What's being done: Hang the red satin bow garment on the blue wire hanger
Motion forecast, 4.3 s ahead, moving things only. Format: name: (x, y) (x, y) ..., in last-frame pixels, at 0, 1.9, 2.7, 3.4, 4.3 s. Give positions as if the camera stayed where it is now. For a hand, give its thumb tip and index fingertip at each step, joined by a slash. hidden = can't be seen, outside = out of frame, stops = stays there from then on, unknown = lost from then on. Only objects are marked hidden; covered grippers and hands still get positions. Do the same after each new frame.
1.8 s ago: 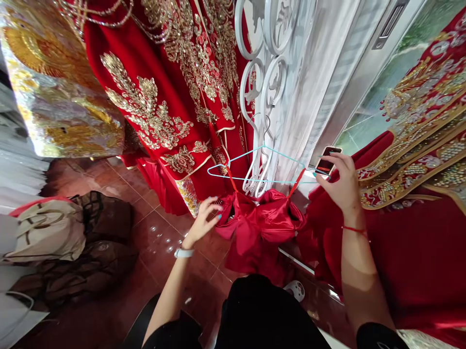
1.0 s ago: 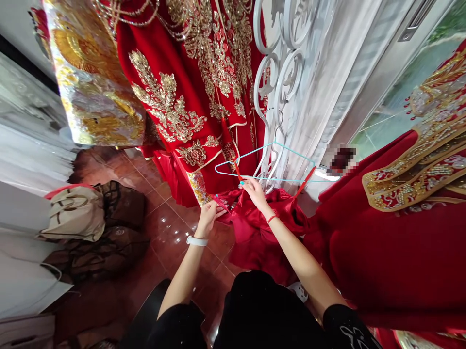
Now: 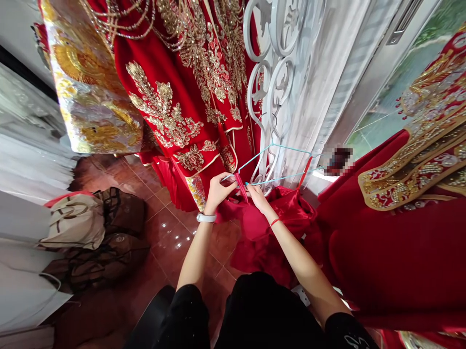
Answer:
red satin bow garment: (266, 221) (277, 212) (267, 212) stops
left hand: (238, 182)/(237, 182) (240, 178)/(224, 183) (227, 178)/(221, 174) (226, 190)/(223, 184) (244, 176)/(241, 169)
right hand: (244, 182)/(238, 193) (335, 154)/(333, 153) (317, 172)/(318, 158) (235, 181)/(235, 176) (241, 183)/(240, 184)

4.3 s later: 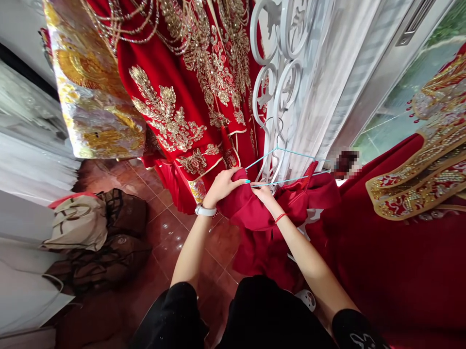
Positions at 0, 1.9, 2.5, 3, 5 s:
red satin bow garment: (271, 215) (282, 219) (286, 218) (287, 220) (252, 234)
blue wire hanger: (278, 167) (275, 167) (275, 166) (276, 167) (260, 176)
left hand: (249, 181)/(245, 174) (314, 180)/(312, 181) (316, 178)/(315, 180) (314, 183)/(314, 180) (223, 246)/(240, 235)
right hand: (245, 188)/(244, 189) (343, 168)/(335, 171) (334, 169)/(327, 170) (333, 165)/(325, 167) (297, 228)/(293, 224)

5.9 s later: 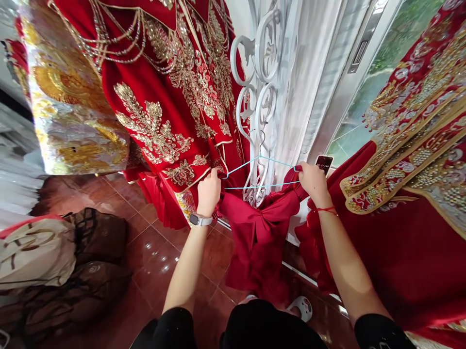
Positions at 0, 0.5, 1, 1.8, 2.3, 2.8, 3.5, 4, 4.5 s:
red satin bow garment: (258, 225) (259, 229) (256, 244) (255, 241) (246, 239) (246, 243) (260, 243) (271, 246) (271, 242)
blue wire hanger: (261, 174) (266, 171) (266, 171) (266, 171) (266, 171) (264, 180) stops
left hand: (214, 179)/(216, 171) (199, 192)/(199, 183) (211, 208)/(214, 210) (228, 205)/(227, 199) (210, 194)/(208, 187) (223, 185)/(222, 187) (229, 186)/(231, 188) stops
right hand: (303, 172)/(298, 168) (313, 184)/(307, 180) (298, 200)/(294, 200) unknown

